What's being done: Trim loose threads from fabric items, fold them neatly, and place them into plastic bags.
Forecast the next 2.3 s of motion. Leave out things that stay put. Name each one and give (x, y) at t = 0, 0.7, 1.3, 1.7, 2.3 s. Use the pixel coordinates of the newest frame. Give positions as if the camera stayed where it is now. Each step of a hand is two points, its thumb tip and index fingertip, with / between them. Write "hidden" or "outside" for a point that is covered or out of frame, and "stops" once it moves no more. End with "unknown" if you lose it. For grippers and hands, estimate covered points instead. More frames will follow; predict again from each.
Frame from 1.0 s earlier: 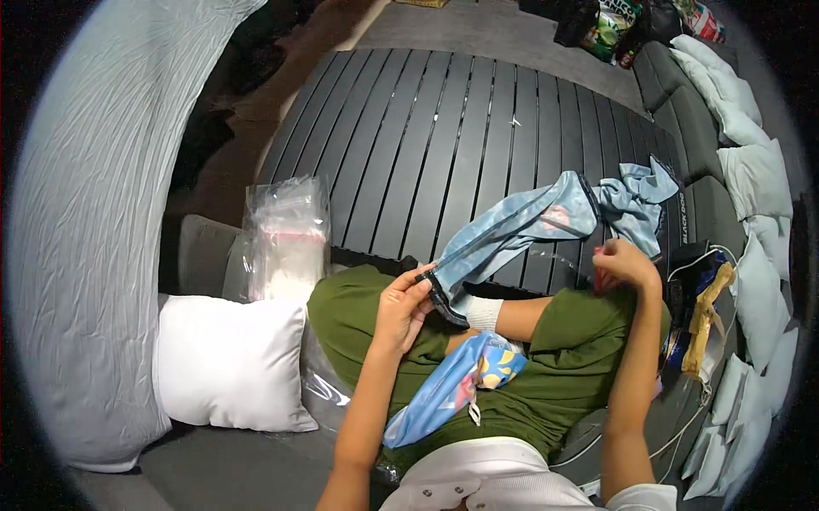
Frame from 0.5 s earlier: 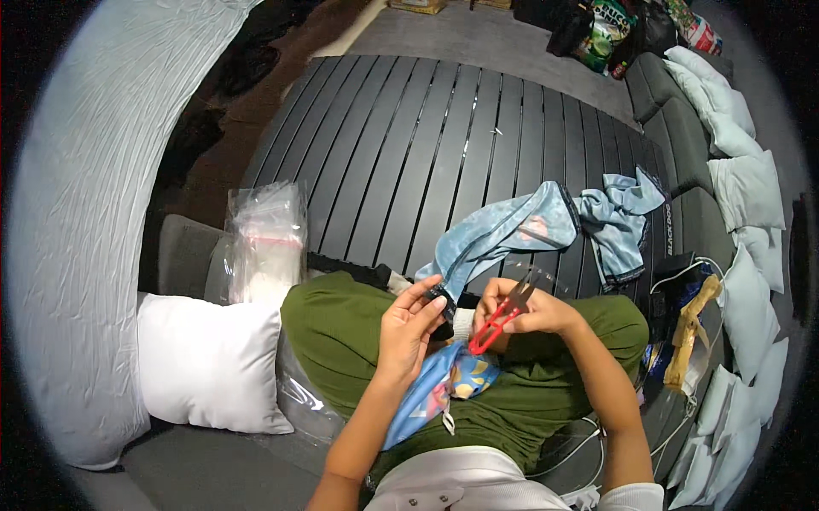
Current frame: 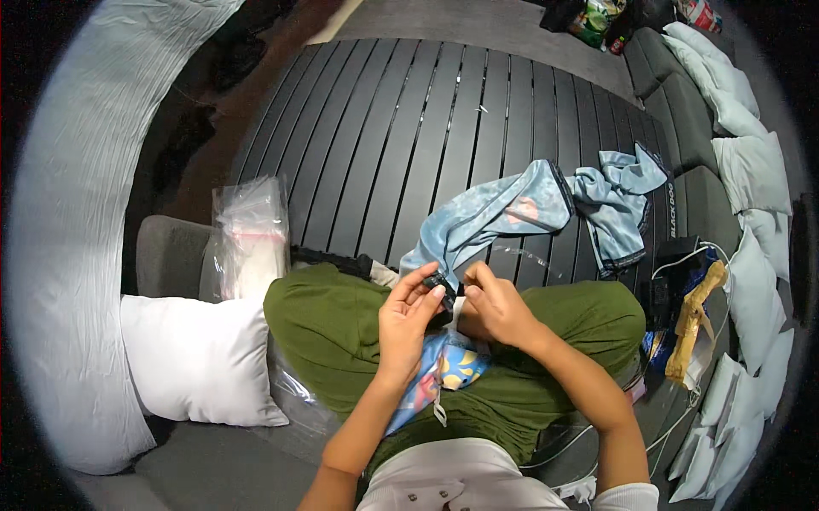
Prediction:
left hand: (440, 291)/(433, 266) (453, 299)/(451, 275) (458, 301)/(439, 262) (460, 301)/(435, 258) (455, 300)/(445, 267)
right hand: (466, 291)/(471, 284) (461, 297)/(477, 291) (461, 298)/(483, 294) (470, 289)/(486, 291) (471, 293)/(489, 287)

